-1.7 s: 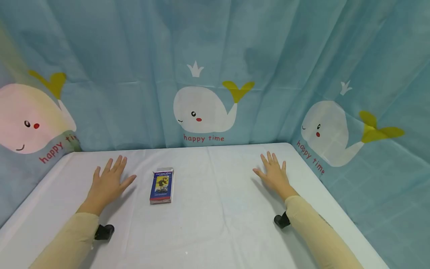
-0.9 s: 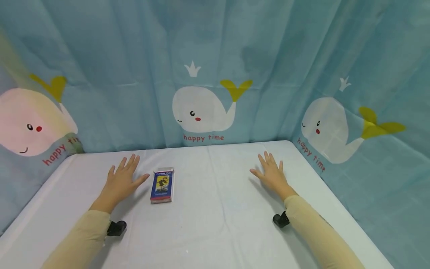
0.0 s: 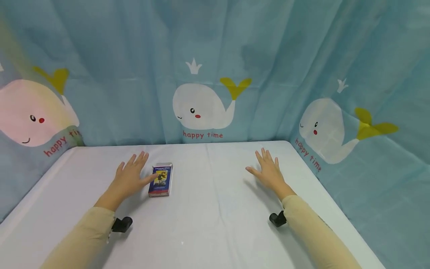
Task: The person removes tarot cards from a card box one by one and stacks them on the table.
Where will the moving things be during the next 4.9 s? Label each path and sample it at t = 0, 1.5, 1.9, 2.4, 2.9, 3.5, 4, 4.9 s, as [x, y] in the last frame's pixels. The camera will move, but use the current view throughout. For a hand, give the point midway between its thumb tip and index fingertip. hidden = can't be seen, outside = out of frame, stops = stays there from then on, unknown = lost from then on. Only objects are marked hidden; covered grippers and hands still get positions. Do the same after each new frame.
blue tarot card box: [161, 180] [161, 180] [161, 179] [162, 179] [162, 178] [165, 178] [169, 179] [175, 178]
left hand: [147, 166] [153, 179] [155, 180] [155, 179] [158, 179] [158, 181] [161, 182] [169, 181]
right hand: [248, 161] [234, 163] [230, 162] [224, 166] [220, 167] [218, 166] [217, 168] [211, 170]

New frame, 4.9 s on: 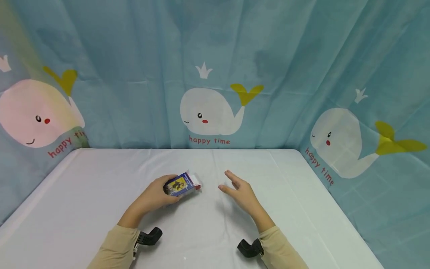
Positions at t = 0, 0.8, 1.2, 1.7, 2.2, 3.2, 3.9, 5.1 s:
blue tarot card box: [179, 185] [183, 180] [184, 182] [187, 181] [190, 182] [193, 184] [196, 185] [192, 181]
left hand: [174, 188] [176, 182] [176, 183] [181, 184] [184, 184] [189, 185] [192, 186] [188, 182]
right hand: [217, 180] [216, 179] [215, 180] [210, 179] [209, 180] [205, 183] [208, 184] [213, 181]

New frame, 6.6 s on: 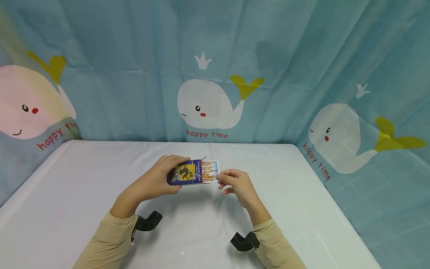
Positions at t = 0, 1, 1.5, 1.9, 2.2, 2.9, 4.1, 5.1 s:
blue tarot card box: [185, 173] [182, 170] [181, 169] [180, 168] stops
tarot card with red figure and upright wands: [209, 172] [208, 168] [211, 165] [214, 162] [218, 160] [234, 156] [232, 176] [229, 181]
left hand: [180, 173] [177, 171] [176, 170] [174, 169] stops
right hand: [213, 178] [213, 176] [220, 170] [226, 166] [230, 163] [247, 154] [235, 163] [228, 167]

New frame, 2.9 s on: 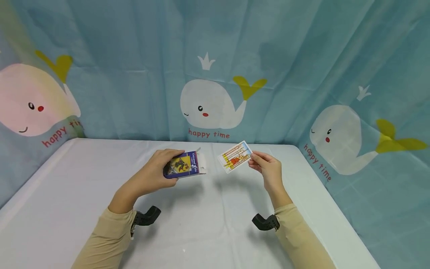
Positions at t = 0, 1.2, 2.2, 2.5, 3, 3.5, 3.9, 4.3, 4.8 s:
tarot card with red figure and upright wands: [236, 156] [233, 176] [230, 180] stops
right hand: [248, 154] [237, 162] [230, 167] [229, 168] stops

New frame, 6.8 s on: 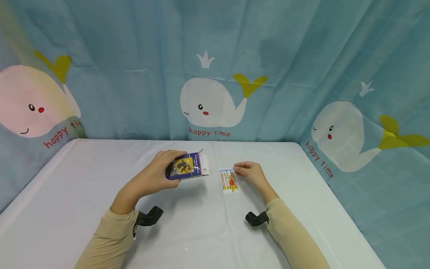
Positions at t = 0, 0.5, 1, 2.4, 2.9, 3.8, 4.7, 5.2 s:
blue tarot card box: [183, 167] [185, 167] [186, 168] [189, 170] [192, 172] [193, 172] [190, 170] [189, 170]
left hand: [178, 168] [179, 169] [180, 169] [185, 171] [188, 173] [189, 173] [185, 171] [184, 171]
right hand: [230, 168] [225, 168] [218, 168] [206, 170] [207, 171] [206, 173] [209, 170] [209, 171]

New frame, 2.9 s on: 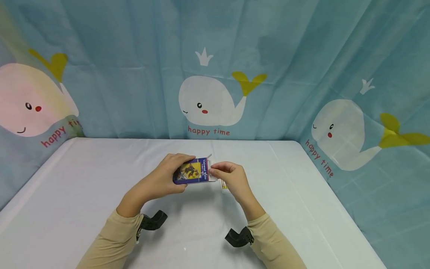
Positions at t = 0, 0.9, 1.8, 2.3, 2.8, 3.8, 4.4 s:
blue tarot card box: [191, 171] [191, 172] [189, 170] [187, 169] [185, 166] [182, 164] [180, 163]
tarot card with figure carrying bundled wands: hidden hidden [210, 169] [209, 167] [209, 164] [208, 161] [210, 158]
left hand: [186, 172] [187, 173] [184, 171] [183, 170] [179, 167] [177, 165] [175, 164]
right hand: [205, 170] [204, 172] [208, 170] [208, 170] [212, 168] [216, 167] [221, 163]

